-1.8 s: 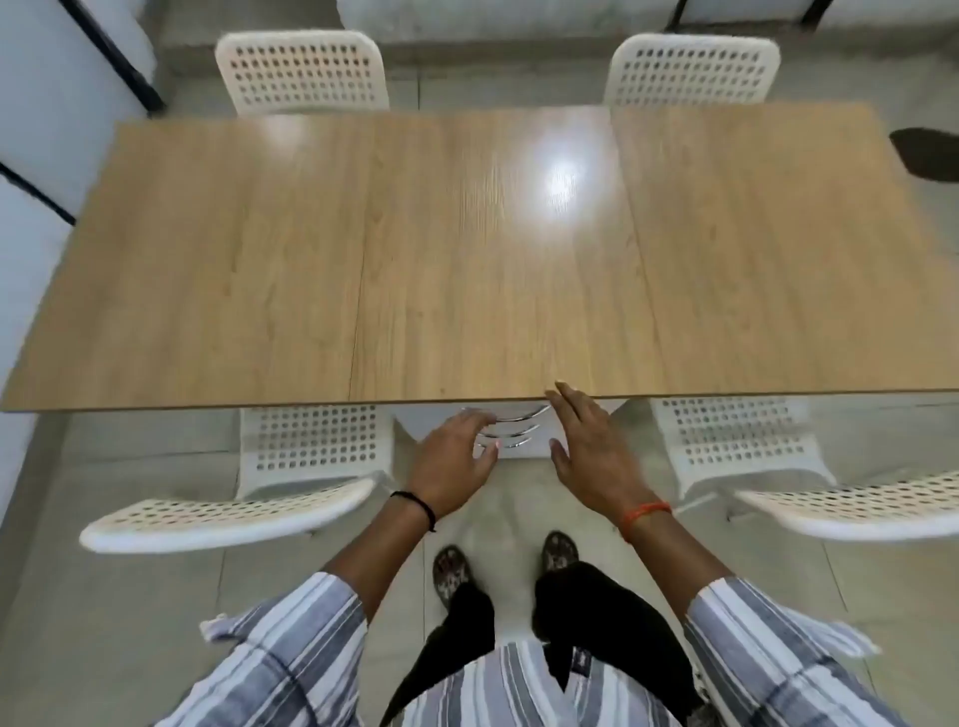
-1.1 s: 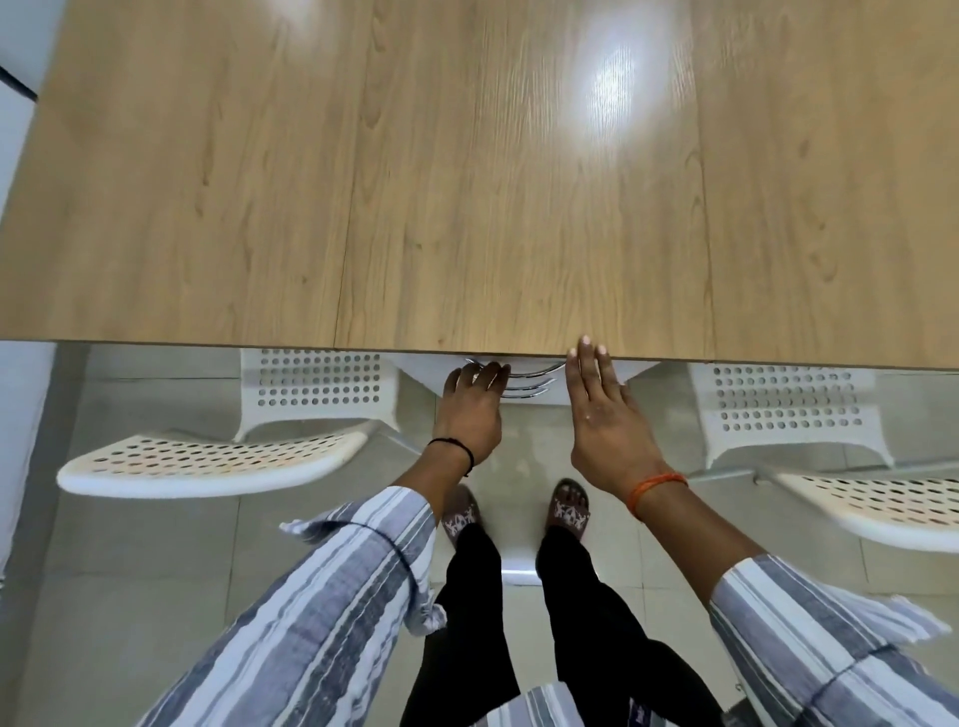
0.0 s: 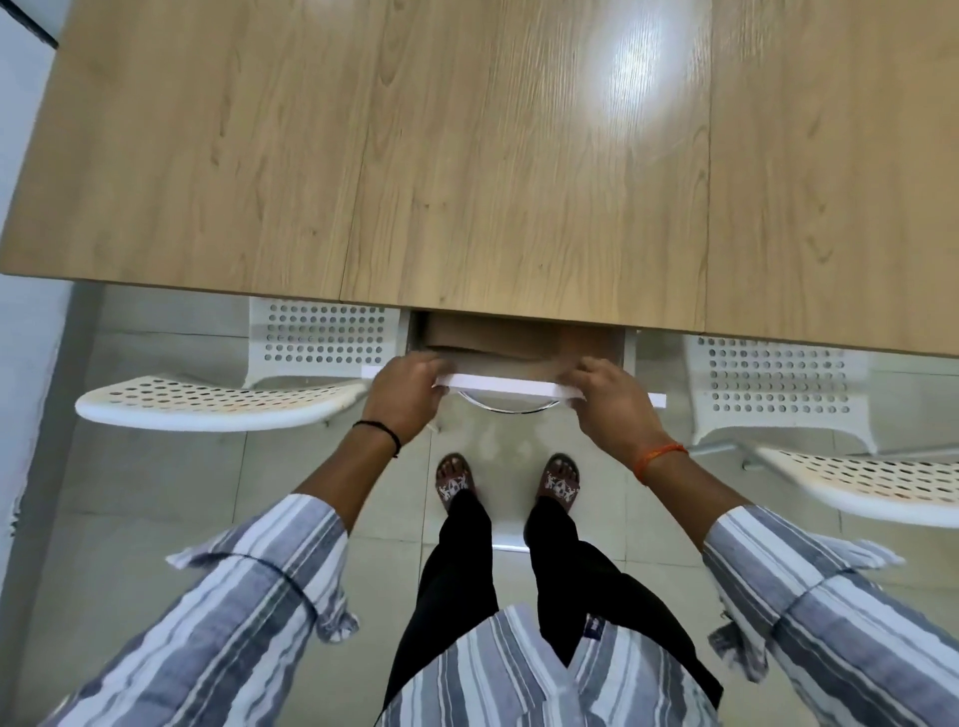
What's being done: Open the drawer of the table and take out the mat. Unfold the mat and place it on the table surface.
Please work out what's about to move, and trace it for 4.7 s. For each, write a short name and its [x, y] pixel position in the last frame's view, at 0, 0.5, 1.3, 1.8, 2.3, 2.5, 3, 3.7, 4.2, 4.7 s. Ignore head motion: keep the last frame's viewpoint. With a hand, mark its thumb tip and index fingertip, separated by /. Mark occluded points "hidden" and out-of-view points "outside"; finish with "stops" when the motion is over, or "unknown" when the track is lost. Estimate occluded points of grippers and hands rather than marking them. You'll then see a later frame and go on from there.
white drawer with metal handle: [518, 360] [510, 424] [510, 349] stops
stack of tan mats: [502, 336] [502, 336] [484, 399] [501, 411] [492, 448] [505, 444] [519, 312] [519, 130] [520, 119] [550, 54]
left hand: [443, 387]/[450, 366] [432, 519]/[441, 488] [443, 402]/[417, 396] [472, 420]/[461, 412] [445, 423]/[442, 412] [439, 448]/[437, 428] [443, 321]/[446, 309] [551, 174]/[549, 183] [404, 119]/[395, 114] [399, 99]/[413, 108]
right hand: [580, 401]/[561, 381] [563, 542]/[558, 512] [530, 431]/[551, 418] [542, 429]/[564, 428] [563, 484]/[568, 490] [592, 485]/[587, 490] [629, 348]/[654, 343] [604, 181]/[635, 153] [617, 148]/[626, 131] [679, 93]/[663, 106]

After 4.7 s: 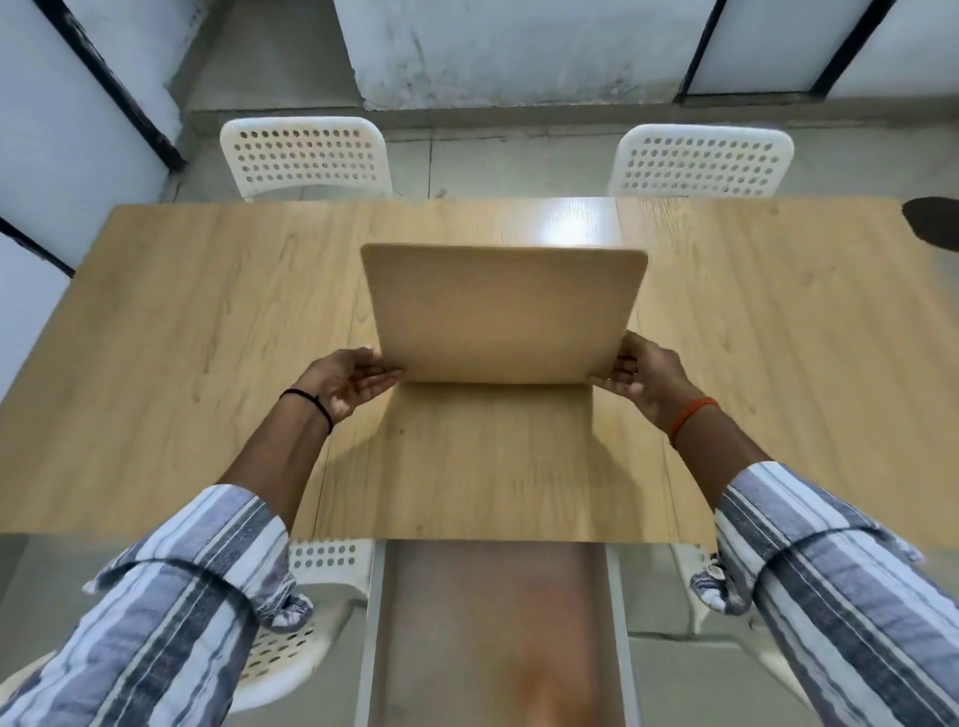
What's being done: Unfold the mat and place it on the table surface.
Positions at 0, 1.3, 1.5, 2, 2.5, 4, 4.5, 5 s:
stack of tan mats: [502, 315] [484, 388] hidden hidden hidden hidden hidden hidden
tan textured mat: hidden hidden [488, 388] [471, 397] [515, 402] [851, 399] [838, 405] [881, 418]
left hand: [375, 354]/[387, 361] [397, 391]/[384, 378] [397, 376]/[389, 362] [389, 376]/[392, 368] [420, 364]/[414, 362] [799, 457]/[788, 461] [786, 472]/[776, 418] [853, 506]/[823, 451]
right hand: [613, 344]/[601, 351] [549, 403]/[566, 371] [554, 402]/[572, 373] [558, 387]/[566, 380] [613, 387]/[608, 381] [861, 487]/[896, 432] [885, 507]/[888, 423] [908, 471]/[920, 410]

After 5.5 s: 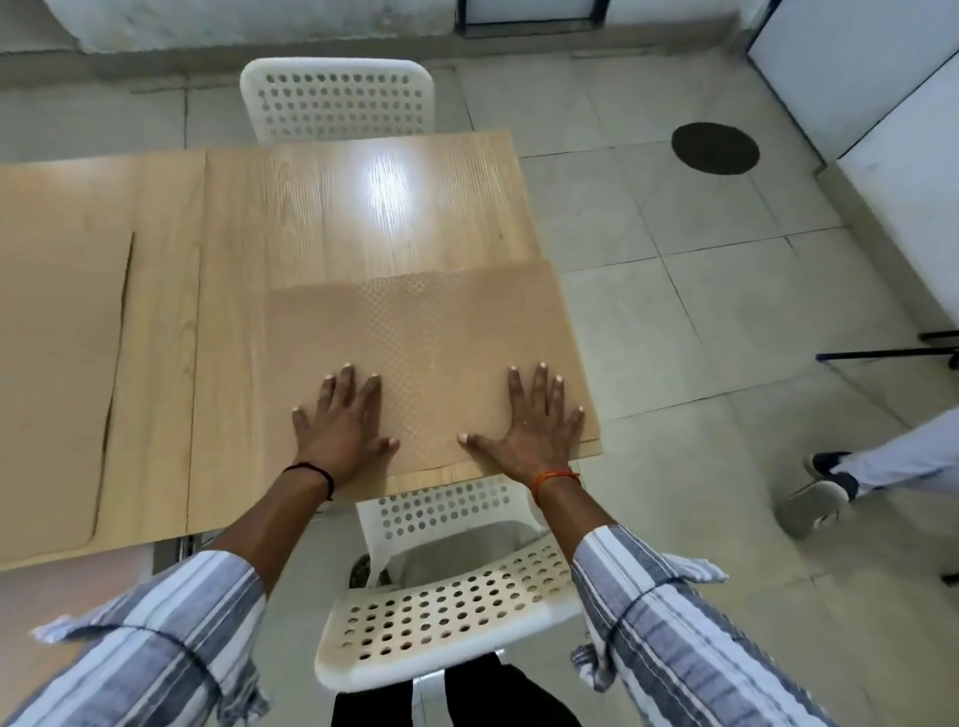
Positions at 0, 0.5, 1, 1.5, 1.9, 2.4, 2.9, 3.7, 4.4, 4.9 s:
left hand: [395, 438]/[373, 374] [388, 449]/[368, 379] [375, 453]/[359, 379] [354, 362]/[356, 342] [382, 374]/[374, 287] [380, 374]/[368, 281] [379, 374]/[367, 280] [272, 334]/[236, 303] [316, 410]/[287, 368] [299, 410]/[287, 368]
right hand: [461, 433]/[518, 365] [458, 451]/[512, 376] [448, 453]/[504, 376] [457, 392]/[483, 371] [420, 328]/[418, 307] [476, 294]/[513, 262] [429, 302]/[460, 264] [411, 323]/[425, 285] [405, 324]/[426, 287] [367, 427]/[384, 380]

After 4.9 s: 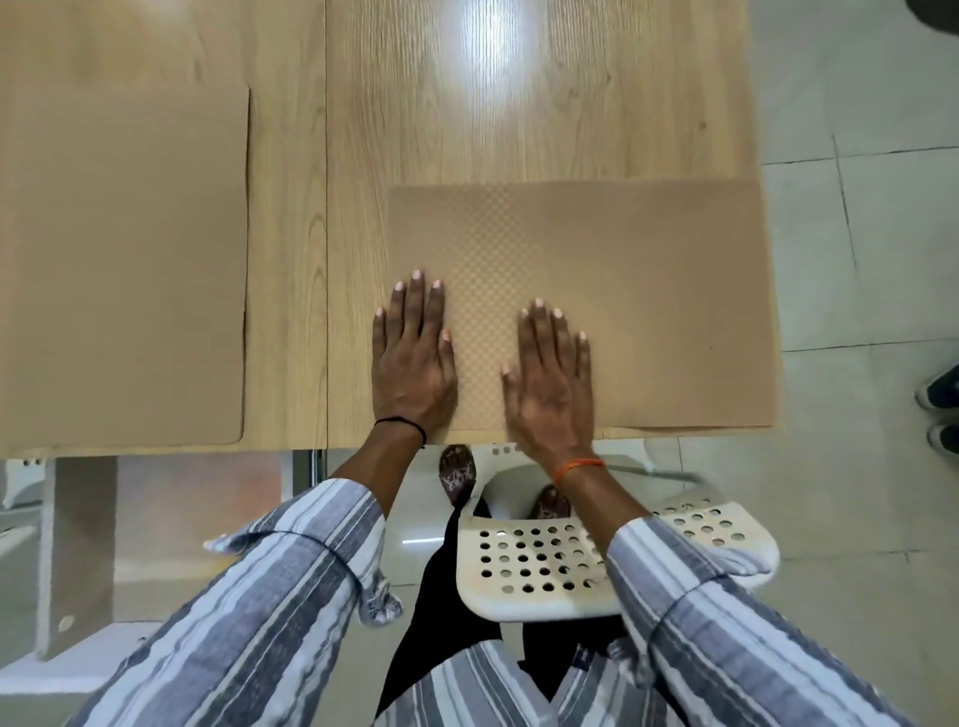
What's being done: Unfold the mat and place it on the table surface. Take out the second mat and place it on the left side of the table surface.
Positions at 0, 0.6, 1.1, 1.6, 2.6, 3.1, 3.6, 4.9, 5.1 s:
tan textured mat: [123, 267] [123, 267] [123, 267] [123, 267] [123, 267] [123, 267] [123, 267] [126, 282] [116, 285]
left hand: [438, 334]/[428, 285] [441, 336]/[432, 284] [529, 324]/[504, 273] [595, 340]/[568, 283] [549, 312]/[546, 312] [250, 438]/[273, 440] outside outside outside
right hand: [512, 365]/[535, 313] [682, 353]/[734, 307] [691, 355]/[748, 314] [688, 336]/[731, 291] [631, 311]/[619, 292] [348, 431]/[339, 414] [147, 365]/[193, 320] [167, 309]/[169, 312] [166, 300]/[167, 303]

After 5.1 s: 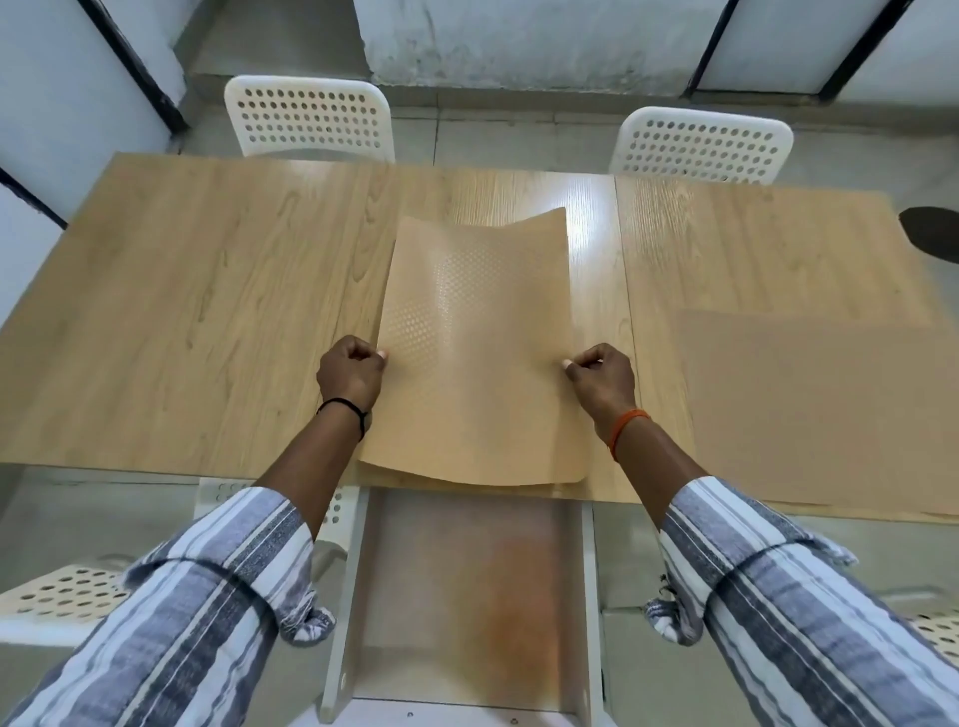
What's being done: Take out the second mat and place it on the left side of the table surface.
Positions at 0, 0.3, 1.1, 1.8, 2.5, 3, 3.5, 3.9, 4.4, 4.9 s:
tan textured mat: [477, 352] [479, 352] [398, 387] [82, 377] [96, 390] [123, 376] [110, 369] [106, 368] stops
left hand: [382, 353]/[379, 360] [372, 369]/[368, 336] [256, 407]/[251, 399] outside [31, 453]/[35, 470] [46, 418]/[44, 422] [82, 442]/[73, 381] stops
right hand: [567, 362]/[574, 363] [582, 360]/[593, 342] [500, 357]/[525, 367] [207, 373]/[201, 352] [196, 373]/[218, 309] [119, 439]/[186, 360] [121, 424]/[179, 361] [107, 441]/[176, 381] [101, 449]/[171, 388] [98, 449]/[172, 388]

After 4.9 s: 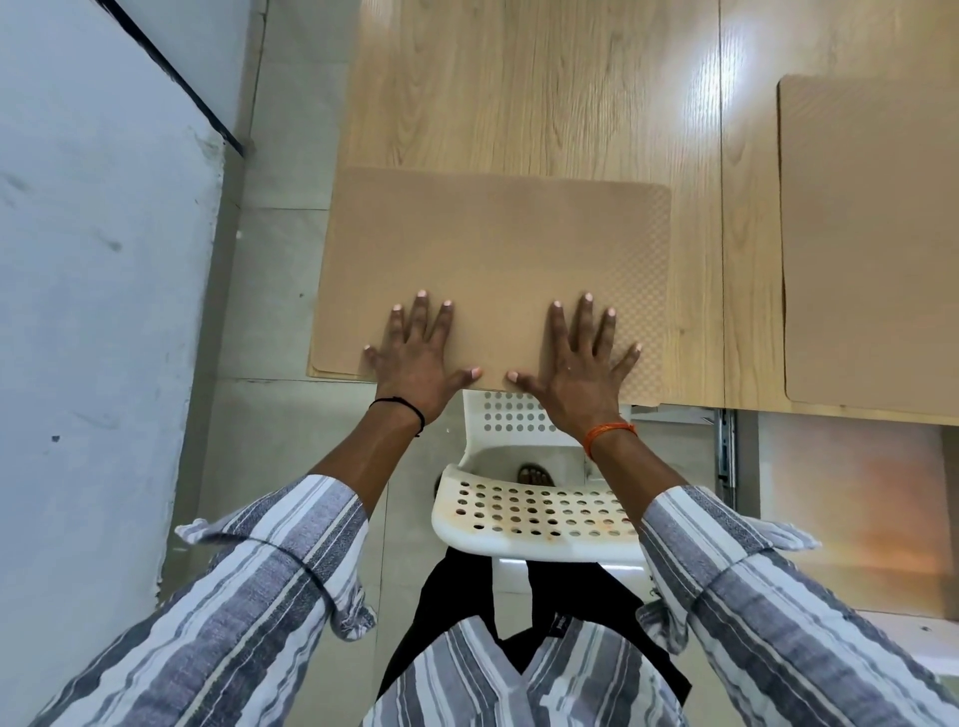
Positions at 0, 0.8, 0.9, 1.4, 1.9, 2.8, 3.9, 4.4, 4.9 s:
left hand: [479, 367]/[444, 300] [477, 294]/[467, 239] [488, 281]/[481, 212] [486, 280]/[472, 185] [490, 280]/[472, 187] [584, 341]/[577, 302] [374, 320]/[370, 276] [458, 211]/[472, 175] [352, 306]/[333, 264]
right hand: [507, 373]/[561, 303] [523, 354]/[561, 300] [543, 336]/[567, 303] [493, 234]/[509, 177] [590, 212]/[637, 178] [605, 337]/[634, 297] [460, 306]/[469, 262] stops

